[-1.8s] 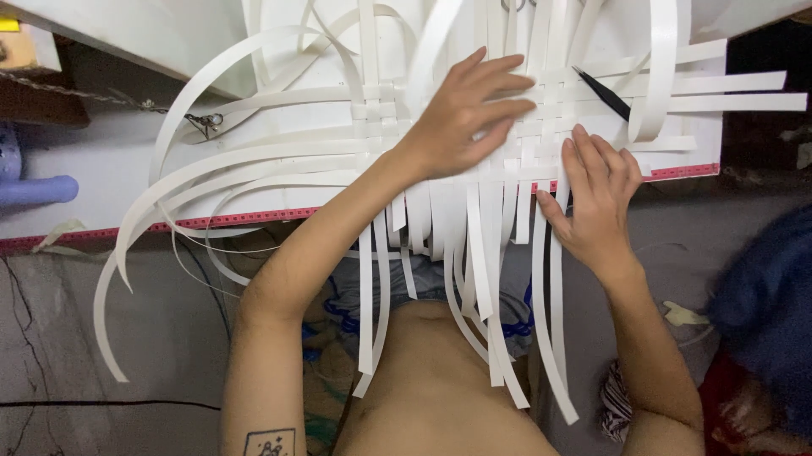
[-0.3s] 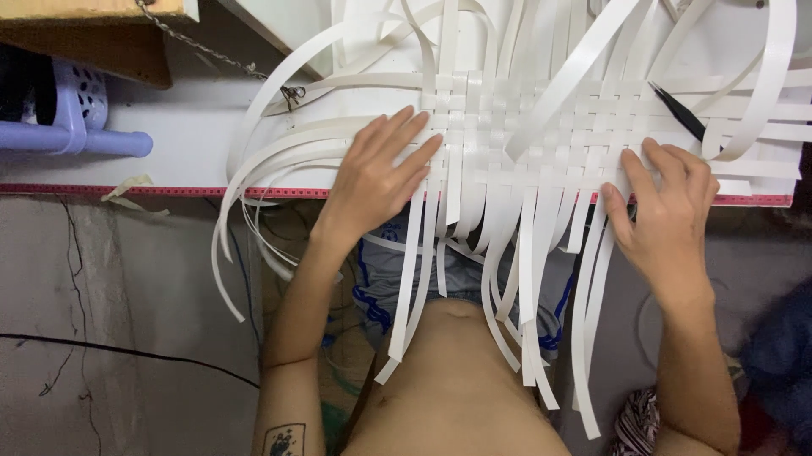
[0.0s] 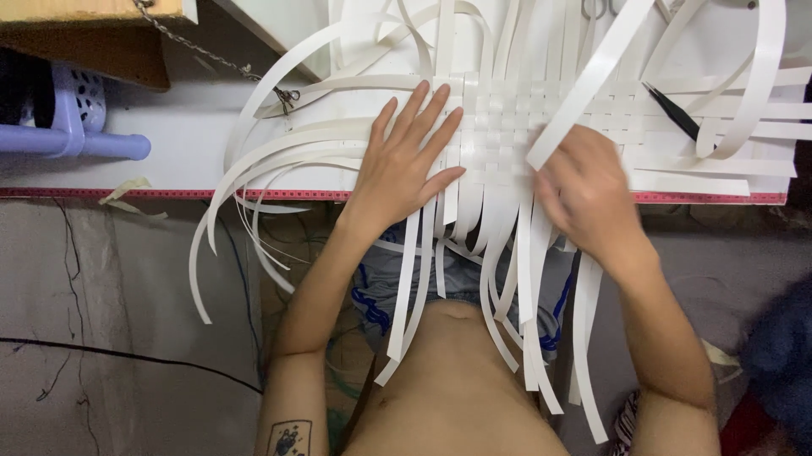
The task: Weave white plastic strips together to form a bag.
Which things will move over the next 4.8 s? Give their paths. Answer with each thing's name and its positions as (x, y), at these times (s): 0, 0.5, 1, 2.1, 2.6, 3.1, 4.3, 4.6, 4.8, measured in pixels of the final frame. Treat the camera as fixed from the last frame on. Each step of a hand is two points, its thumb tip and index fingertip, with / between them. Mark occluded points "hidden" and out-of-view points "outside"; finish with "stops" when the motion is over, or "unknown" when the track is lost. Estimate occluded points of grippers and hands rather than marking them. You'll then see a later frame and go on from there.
left hand: (465, 166)/(462, 110) (417, 135)/(426, 112) (408, 145)/(417, 116) (411, 158)/(422, 133) (445, 161)/(454, 130) (443, 182)/(463, 162) (470, 158)/(473, 136) (470, 157)/(489, 120) (472, 160)/(488, 121)
right hand: (536, 166)/(531, 144) (482, 119)/(466, 89) (520, 151)/(514, 103) (495, 158)/(494, 110) (492, 153)/(498, 108) (491, 151)/(496, 106) (524, 134)/(511, 97) (711, 98)/(706, 59) (615, 135)/(604, 110)

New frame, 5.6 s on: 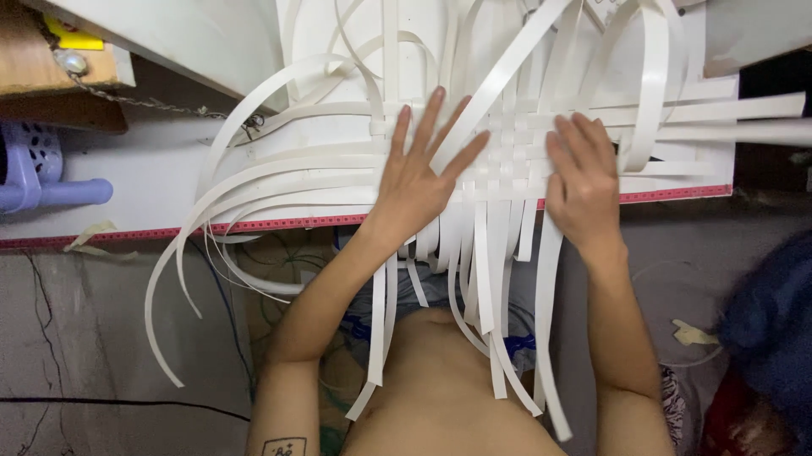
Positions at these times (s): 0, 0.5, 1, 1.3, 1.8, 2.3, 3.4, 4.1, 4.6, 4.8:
black tweezers: (618, 148) (618, 148) (618, 148) (618, 148) (618, 148) (618, 148) (618, 148) (688, 134) (671, 140) (671, 140)
left hand: (443, 163)/(487, 130) (479, 174)/(506, 143) (500, 178)/(542, 154) (502, 182)/(549, 160) (505, 184)/(551, 165) (516, 183)/(560, 168) (521, 186)/(568, 179) (527, 191)/(564, 178) (522, 190)/(564, 178) (524, 191)/(572, 173)
right hand: (569, 162)/(545, 133) (562, 166)/(530, 142) (598, 160)/(570, 136) (576, 169)/(548, 146) (576, 174)/(548, 147) (588, 178)/(567, 151) (609, 176)/(589, 140) (672, 141)/(672, 129) (596, 155)/(601, 141) (580, 151)/(600, 143)

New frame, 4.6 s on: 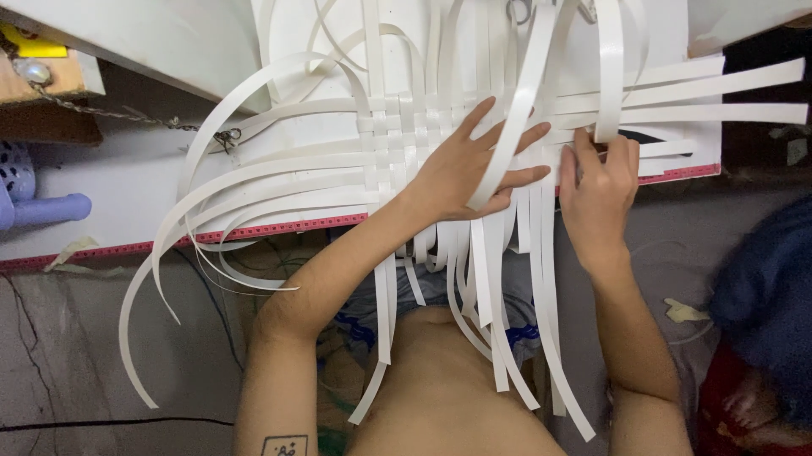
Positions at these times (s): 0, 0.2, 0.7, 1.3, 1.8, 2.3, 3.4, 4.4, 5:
woven white plastic strip panel: (459, 142) (461, 142) (468, 141) stops
left hand: (503, 187)/(542, 172) (504, 187)/(550, 167) (514, 184)/(554, 167) (527, 186)/(559, 164) (526, 184)/(562, 162) (527, 180)/(563, 163) (525, 183)/(567, 160) (519, 170)/(570, 157) (531, 180)/(574, 156)
right hand: (573, 148)/(577, 134) (557, 145)/(576, 135) (548, 138)/(578, 135) (562, 130)/(568, 138) (569, 131)/(571, 149) (565, 132)/(562, 138) (559, 140)/(578, 150) (565, 143)/(555, 158) (565, 142)/(570, 147)

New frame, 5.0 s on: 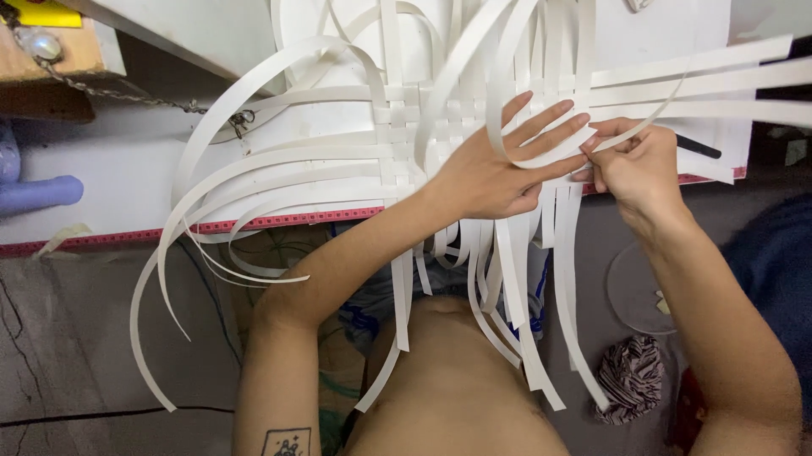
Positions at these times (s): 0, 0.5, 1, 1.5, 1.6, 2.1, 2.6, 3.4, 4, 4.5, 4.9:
woven white plastic strip panel: (482, 134) (478, 137) (472, 138) (473, 143) (473, 141) (473, 142) (471, 139) (460, 140) (464, 137) (460, 129) (459, 127)
left hand: (543, 177)/(592, 155) (530, 185)/(569, 161) (537, 185)/(574, 162) (531, 182)/(578, 159) (531, 187)/(581, 159) (529, 182)/(583, 161) (524, 185)/(578, 166) (514, 186)/(565, 169) (513, 160)/(520, 162) (496, 148)/(489, 164) (501, 158)/(526, 160)
right hand: (580, 138)/(585, 144) (607, 136)/(600, 139) (586, 148)/(573, 132) (606, 159)/(572, 157) (594, 154)/(570, 157) (592, 160)/(574, 149) (584, 166)/(567, 147) (602, 164)/(580, 165) (625, 165)/(602, 148) (631, 202)/(607, 193) (594, 183)/(596, 165)

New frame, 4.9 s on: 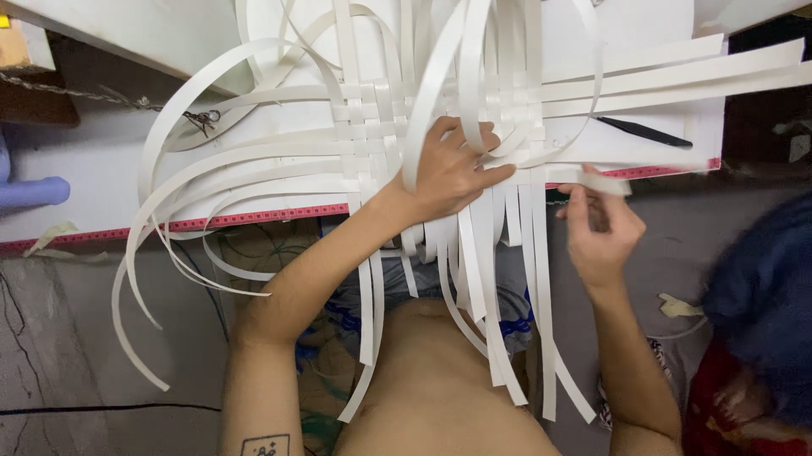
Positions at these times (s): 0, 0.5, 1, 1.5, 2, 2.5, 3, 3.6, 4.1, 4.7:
left hand: (487, 164)/(511, 165) (475, 164)/(495, 169) (465, 153)/(489, 159) (428, 173)/(442, 183) (469, 184)/(488, 170) (446, 171)/(484, 171) (479, 188)/(515, 188) (477, 189)/(515, 183) (480, 198)/(510, 194) (490, 192)/(514, 199)
right hand: (579, 187)/(581, 169) (637, 185)/(650, 155) (571, 202)/(555, 193) (529, 201)/(510, 191) (537, 206)/(520, 198) (534, 204)/(521, 190) (541, 201)/(534, 187) (544, 203)/(537, 193) (543, 210)/(537, 211) (541, 196)/(539, 203)

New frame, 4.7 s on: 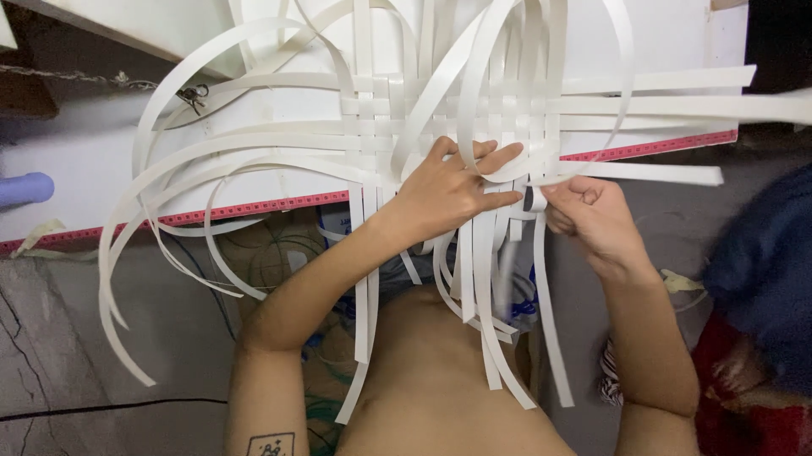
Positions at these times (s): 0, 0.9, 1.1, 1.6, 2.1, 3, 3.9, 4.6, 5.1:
woven white plastic strip panel: (454, 132) (456, 132) (453, 131) (455, 130) (451, 131) (450, 129) (444, 120) (436, 122) (440, 126)
left hand: (490, 186)/(516, 192) (495, 219)/(525, 184) (499, 216)/(523, 177) (503, 208)/(510, 177) (500, 195)/(506, 174) (505, 192)/(515, 169) (496, 176)/(495, 158) (326, 193)/(332, 178) (335, 173)/(337, 163)
right hand: (543, 187)/(541, 196) (571, 232)/(574, 200) (583, 289)/(578, 245) (592, 232)/(583, 249) (554, 227)/(555, 236) (547, 247)/(554, 218) (549, 151)/(559, 144) (553, 153)/(550, 140) (549, 150)/(558, 136)

